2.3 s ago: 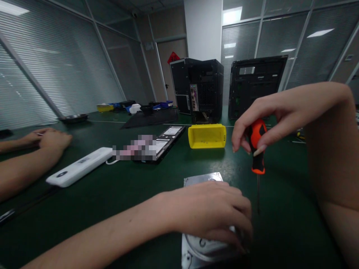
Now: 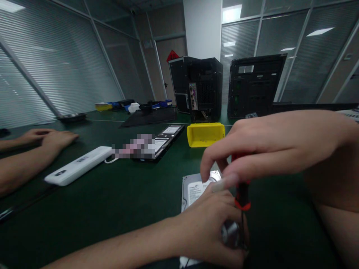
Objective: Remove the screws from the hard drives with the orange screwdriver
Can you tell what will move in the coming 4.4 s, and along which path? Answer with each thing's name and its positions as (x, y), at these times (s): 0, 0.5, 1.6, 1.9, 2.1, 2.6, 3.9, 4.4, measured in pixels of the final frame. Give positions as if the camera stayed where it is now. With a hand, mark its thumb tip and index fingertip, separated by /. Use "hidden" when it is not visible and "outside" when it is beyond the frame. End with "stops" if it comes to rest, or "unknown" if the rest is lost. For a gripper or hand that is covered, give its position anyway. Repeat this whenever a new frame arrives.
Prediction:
orange and black screwdriver: (242, 191) (247, 193) (251, 189) (255, 191) (252, 191) (261, 168) (256, 153) (187, 158)
silver hard drive with rounded label: (208, 214) (208, 216) (208, 217) (208, 217) (208, 217) (208, 217) (209, 207) (205, 212)
left hand: (248, 267)/(251, 250) (247, 266)/(251, 249) outside/(260, 258) outside/(257, 257) outside/(259, 258) (252, 255)/(258, 256) unknown
right hand: (233, 187)/(209, 193) (237, 183)/(219, 193) (255, 195)/(223, 192) (265, 215)/(225, 205) (259, 202)/(226, 204) (272, 162)/(242, 168) (260, 156)/(237, 155) (190, 163)/(178, 156)

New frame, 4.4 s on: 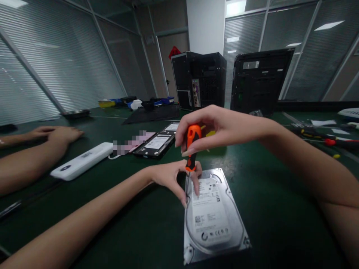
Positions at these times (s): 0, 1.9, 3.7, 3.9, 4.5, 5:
orange and black screwdriver: (192, 154) (227, 140) (271, 145) (267, 139) (230, 146) (228, 153)
silver hard drive with rounded label: (211, 209) (214, 203) (282, 153) (277, 145) stops
silver hard drive with white label: (155, 144) (155, 144) (197, 183) (204, 182) (211, 179) (210, 180)
left hand: (187, 212)/(199, 197) (201, 134)/(201, 137) (193, 224)/(195, 177) (203, 221)/(202, 178) (197, 181)/(198, 162) (185, 173)/(188, 166)
right hand: (195, 159)/(183, 152) (231, 140)/(211, 136) (276, 159)/(260, 149) (265, 153)/(255, 147) (230, 153)/(226, 154) (230, 158)/(232, 158)

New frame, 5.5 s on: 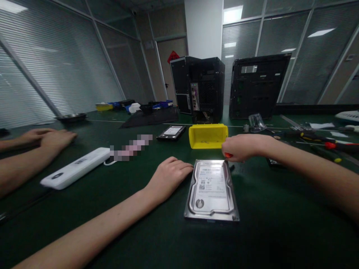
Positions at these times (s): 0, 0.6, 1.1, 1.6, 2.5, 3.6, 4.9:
orange and black screwdriver: (229, 155) (221, 152) (214, 149) (214, 152) (231, 158) (233, 173) (235, 156)
left hand: (189, 172)/(195, 171) (208, 136)/(203, 138) (203, 139)/(200, 140) (196, 161)/(198, 161) (200, 159)/(194, 162) (198, 156)/(195, 160) (226, 197)/(232, 196)
right hand: (231, 159)/(235, 159) (218, 142)/(221, 144) (210, 153)/(212, 153) (211, 156)/(210, 156) (228, 172)/(235, 173) (232, 182)/(232, 181) (242, 168)/(240, 167)

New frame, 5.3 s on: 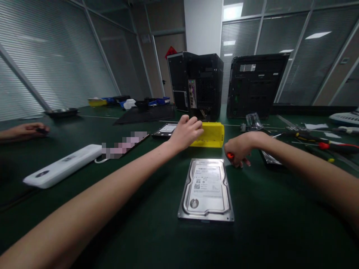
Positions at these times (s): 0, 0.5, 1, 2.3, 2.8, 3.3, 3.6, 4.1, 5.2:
orange and black screwdriver: (231, 156) (229, 153) hidden (214, 158) (218, 151) (221, 151) (206, 186) (205, 196) (246, 146)
silver hard drive with white label: (207, 187) (207, 187) (207, 187) (207, 187) (207, 187) (207, 187) (205, 189) (204, 185) (248, 149)
silver hard drive with black sides: (166, 130) (166, 130) (166, 130) (166, 130) (166, 130) (166, 130) (166, 130) (169, 129) (164, 138)
left hand: (201, 131)/(201, 132) (197, 135)/(198, 137) (192, 156)/(192, 157) (181, 223)/(182, 214) (197, 155)/(192, 153) (196, 135)/(196, 139) (171, 137)/(159, 123) (174, 137)/(160, 128) (170, 148)/(156, 139)
right hand: (238, 168)/(238, 167) (236, 160)/(237, 161) (216, 140)/(214, 141) (211, 165)/(211, 162) (215, 158)/(216, 157) (217, 159)/(215, 154) (196, 206)/(180, 175) (192, 235)/(180, 187) (247, 160)/(232, 146)

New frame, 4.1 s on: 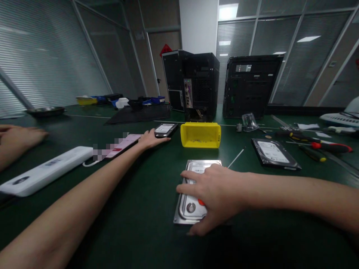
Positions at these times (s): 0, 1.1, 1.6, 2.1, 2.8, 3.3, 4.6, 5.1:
orange and black screwdriver: (203, 201) (243, 147) (242, 139) (219, 125) (217, 124) hidden hidden hidden
silver hard drive with white label: (202, 190) (245, 151) (244, 148) (241, 145) stops
silver hard drive with black sides: (164, 130) (159, 140) (152, 164) (154, 171) (183, 171) stops
left hand: (170, 138)/(155, 129) (165, 150)/(151, 140) (146, 191)/(140, 163) (141, 197)/(145, 156) (186, 194)/(168, 155) (188, 195)/(171, 154) (177, 150)/(179, 151) (180, 150)/(179, 149)
right hand: (190, 245)/(176, 192) (245, 162)/(229, 147) (238, 150)/(228, 137) (214, 128)/(213, 122) (208, 131)/(214, 131) (200, 148)/(207, 153) (200, 151)/(206, 151) (203, 152)/(205, 151)

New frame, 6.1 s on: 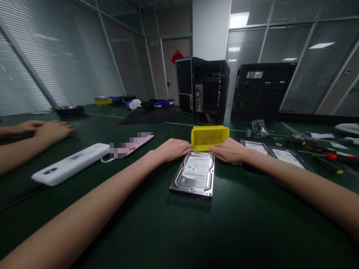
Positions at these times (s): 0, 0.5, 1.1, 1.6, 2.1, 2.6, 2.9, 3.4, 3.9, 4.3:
left hand: (194, 151)/(192, 152) (195, 148)/(186, 154) (194, 149)/(186, 151) (199, 145)/(194, 146) (196, 144)/(191, 147) (194, 149)/(196, 149) stops

